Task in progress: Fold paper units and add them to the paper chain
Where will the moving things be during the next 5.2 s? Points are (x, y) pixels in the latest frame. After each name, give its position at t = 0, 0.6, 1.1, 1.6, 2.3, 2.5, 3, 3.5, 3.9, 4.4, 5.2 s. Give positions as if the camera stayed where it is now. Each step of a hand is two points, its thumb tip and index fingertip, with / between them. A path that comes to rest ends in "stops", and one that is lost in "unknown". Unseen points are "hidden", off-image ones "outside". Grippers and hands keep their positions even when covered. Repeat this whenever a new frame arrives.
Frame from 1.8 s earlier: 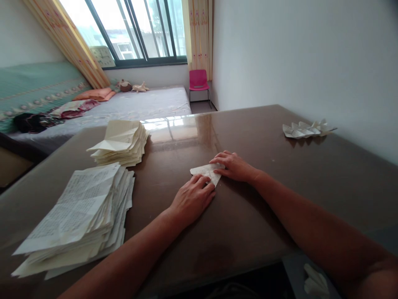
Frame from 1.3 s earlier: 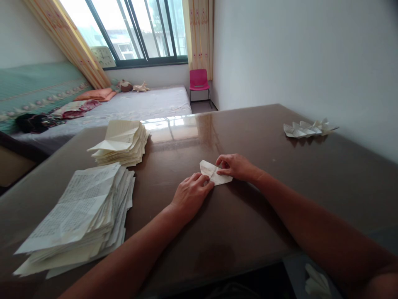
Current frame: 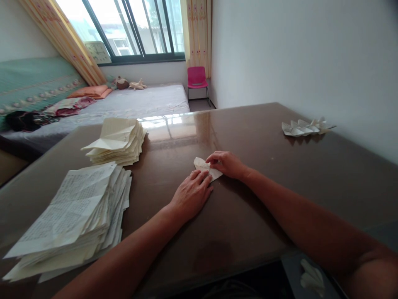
folded white paper unit: (207, 169) (214, 175) (208, 174) (207, 173) (203, 176) (203, 176) (203, 176) (204, 177) (205, 176) (206, 175) (202, 175)
left hand: (213, 189)/(214, 178) (208, 186)/(212, 179) (212, 191)/(209, 175) (207, 186)/(207, 177) (197, 184)/(202, 180) (195, 185)/(196, 186) (193, 178)/(189, 183) (194, 179)/(188, 183) (196, 180)/(200, 169) (201, 186)/(209, 177) (196, 189)/(203, 178)
right hand: (212, 166)/(208, 164) (221, 171)/(214, 170) (216, 184)/(206, 185) (216, 186)/(200, 183) (214, 178)/(207, 176) (214, 175)/(210, 177) (211, 170)/(215, 170) (210, 169)/(215, 169) (210, 169)/(216, 169) (210, 169)/(215, 168) (212, 182)/(206, 178)

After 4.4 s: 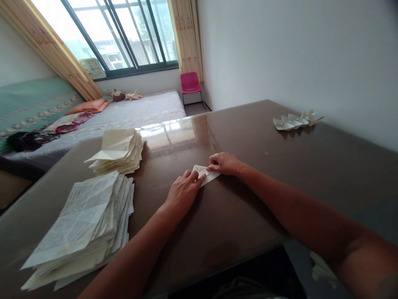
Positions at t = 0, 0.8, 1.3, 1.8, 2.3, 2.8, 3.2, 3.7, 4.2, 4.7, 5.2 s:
folded white paper unit: (205, 174) (200, 175) (202, 176) (206, 174) (207, 174) (202, 181) (202, 184) (204, 185) stops
left hand: (200, 186)/(207, 177) (196, 189)/(202, 178) (189, 191)/(190, 191) (203, 184)/(207, 178) (203, 178)/(205, 177) (208, 171)/(206, 167) (207, 173)/(204, 169) (206, 173)/(203, 172) (206, 171)/(205, 168) (209, 169)/(209, 171) (209, 170)/(210, 171)
right hand: (208, 169)/(212, 168) (210, 180)/(205, 178) (218, 174)/(215, 174) (219, 171)/(219, 174) (212, 170)/(212, 170) (213, 170)/(212, 169) (213, 170)/(213, 170) (212, 171)/(212, 169) (211, 169)/(211, 169) (212, 168)/(214, 169) (214, 168)/(218, 170)

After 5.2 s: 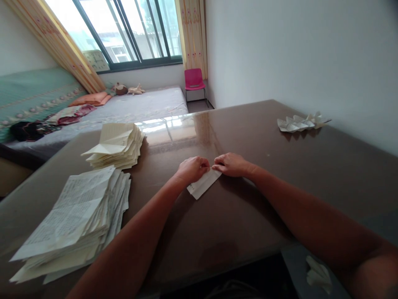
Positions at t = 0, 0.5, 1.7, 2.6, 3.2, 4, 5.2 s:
folded white paper unit: (203, 182) (210, 173) (208, 178) (209, 178) (208, 181) (207, 180) (204, 175)
left hand: (208, 169)/(208, 171) (206, 178)/(206, 181) (204, 192)/(204, 180) (192, 175)/(193, 175) (192, 175)/(191, 178) (194, 176)/(191, 182) (191, 170)/(187, 166)
right hand: (213, 168)/(217, 170) (217, 169)/(220, 172) (200, 172)/(198, 168) (200, 169)/(201, 169) (195, 174)/(193, 175) (195, 174)/(195, 174) (198, 170)/(195, 171)

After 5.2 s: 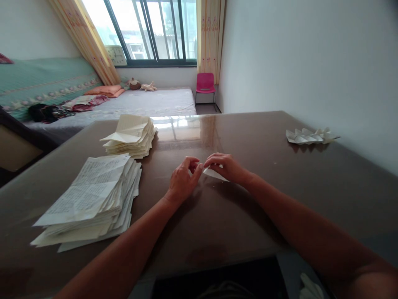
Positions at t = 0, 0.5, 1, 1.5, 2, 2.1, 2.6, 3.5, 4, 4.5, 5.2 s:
folded white paper unit: (213, 173) (207, 167) (209, 169) (210, 168) (210, 169) (209, 169) (207, 167) (205, 167) (206, 167) (209, 165) (210, 166)
left hand: (201, 166)/(198, 163) (196, 174)/(200, 173) (200, 177)/(205, 177) (201, 180)/(205, 179) (202, 180)/(205, 180) (201, 178)/(204, 178) (196, 170)/(197, 171) (193, 166)/(196, 167) (194, 170)/(197, 168) (203, 176)/(211, 170) (206, 178)/(215, 170)
right hand: (208, 167)/(205, 168) (220, 169)/(217, 168) (225, 173)/(216, 171) (226, 172)/(215, 161) (226, 171)/(221, 171) (225, 171)/(221, 171) (221, 167)/(222, 169) stops

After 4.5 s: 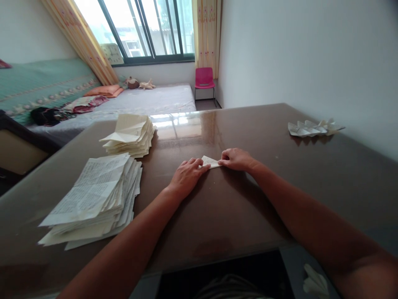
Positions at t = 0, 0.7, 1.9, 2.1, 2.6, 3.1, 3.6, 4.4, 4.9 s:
left hand: (203, 173)/(212, 166) (206, 175)/(215, 166) (212, 173)/(219, 166) (210, 173)/(216, 166) (210, 164)/(214, 158) (210, 167)/(211, 158) (211, 165)/(210, 162) (219, 161)/(219, 161) (220, 161)/(220, 161)

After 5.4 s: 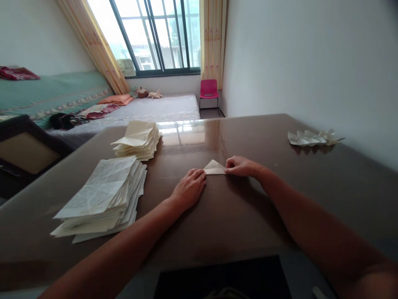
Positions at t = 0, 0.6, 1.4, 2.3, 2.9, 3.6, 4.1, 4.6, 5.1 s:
folded white paper unit: (215, 169) (212, 169) (212, 172) (209, 172) (209, 170) (206, 165) (204, 165) (205, 162) (200, 166)
left hand: (206, 180)/(210, 174) (202, 177)/(206, 176) (201, 172)/(201, 172) (201, 171)/(199, 176) (200, 170)/(198, 177) (197, 169)/(199, 178) (196, 169)/(197, 179) (207, 170)/(199, 169) (200, 171)/(201, 162)
right hand: (227, 172)/(229, 173) (208, 171)/(205, 167) (208, 168)/(207, 168) (203, 170)/(202, 172) (205, 164)/(203, 163) (211, 169)/(208, 166) (212, 168)/(207, 165) (208, 166)/(208, 166) (205, 171)/(205, 168)

